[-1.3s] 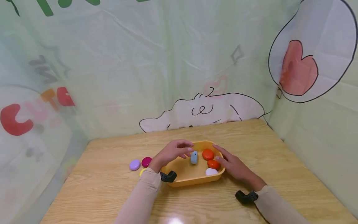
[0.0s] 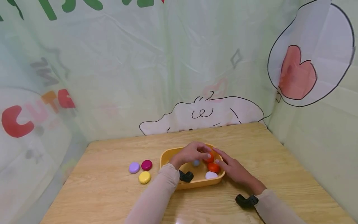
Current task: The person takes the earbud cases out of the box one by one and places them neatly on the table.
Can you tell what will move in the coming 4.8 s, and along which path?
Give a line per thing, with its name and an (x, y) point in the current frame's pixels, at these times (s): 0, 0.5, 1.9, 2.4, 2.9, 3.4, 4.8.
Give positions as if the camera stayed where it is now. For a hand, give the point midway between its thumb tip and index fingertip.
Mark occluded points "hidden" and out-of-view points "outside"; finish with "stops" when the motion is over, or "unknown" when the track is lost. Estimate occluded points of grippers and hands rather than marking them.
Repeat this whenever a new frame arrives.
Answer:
round orange earbud case: (213, 167) (213, 167) (215, 166) (212, 158) (211, 158) (206, 156) (191, 150)
left hand: (219, 154) (221, 161) (223, 165) (222, 158) (221, 159) (214, 155) (199, 148)

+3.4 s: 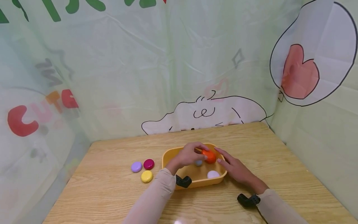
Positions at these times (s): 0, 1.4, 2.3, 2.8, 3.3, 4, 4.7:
round orange earbud case: (208, 155) (193, 149) (176, 152) (163, 157) (152, 160) (135, 167) (133, 175)
left hand: (216, 154) (201, 147) (184, 151) (172, 155) (160, 159) (144, 165) (142, 172)

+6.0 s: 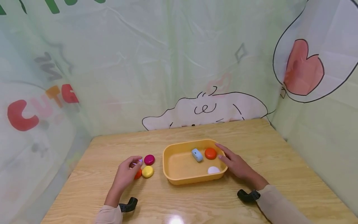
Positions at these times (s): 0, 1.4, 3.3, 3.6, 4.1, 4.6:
left hand: (151, 160) (197, 151) (221, 168) (222, 169) (222, 171) (219, 171)

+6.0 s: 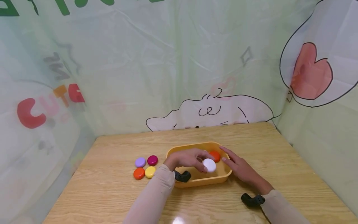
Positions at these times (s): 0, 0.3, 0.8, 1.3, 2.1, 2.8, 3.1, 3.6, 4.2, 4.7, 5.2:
round white earbud case: (209, 166) (206, 164) (200, 161) (186, 159) (167, 164) (150, 171) (146, 174) (147, 181) (148, 183) stops
left hand: (219, 166) (216, 165) (211, 162) (196, 160) (177, 164) (161, 170) (156, 173) (156, 180) (158, 182) stops

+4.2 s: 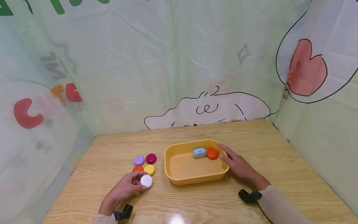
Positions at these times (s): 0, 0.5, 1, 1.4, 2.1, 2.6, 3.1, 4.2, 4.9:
round orange earbud case: (212, 154) (212, 154) (212, 154) (212, 154) (212, 154) (212, 154) (212, 154) (213, 156) (217, 163)
left hand: (156, 180) (156, 181) (156, 181) (154, 171) (178, 155) (195, 147) (212, 147) (223, 155) (223, 160)

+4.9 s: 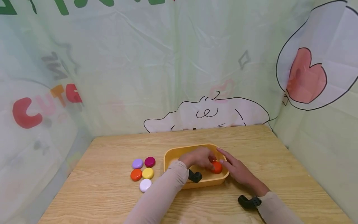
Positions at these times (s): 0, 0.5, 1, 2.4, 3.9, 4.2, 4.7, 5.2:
round orange earbud case: (216, 167) (216, 169) (215, 168) (201, 157) (180, 155) (174, 157) (163, 160) (149, 168)
left hand: (223, 165) (223, 168) (221, 167) (209, 157) (188, 155) (183, 157) (172, 160) (158, 167)

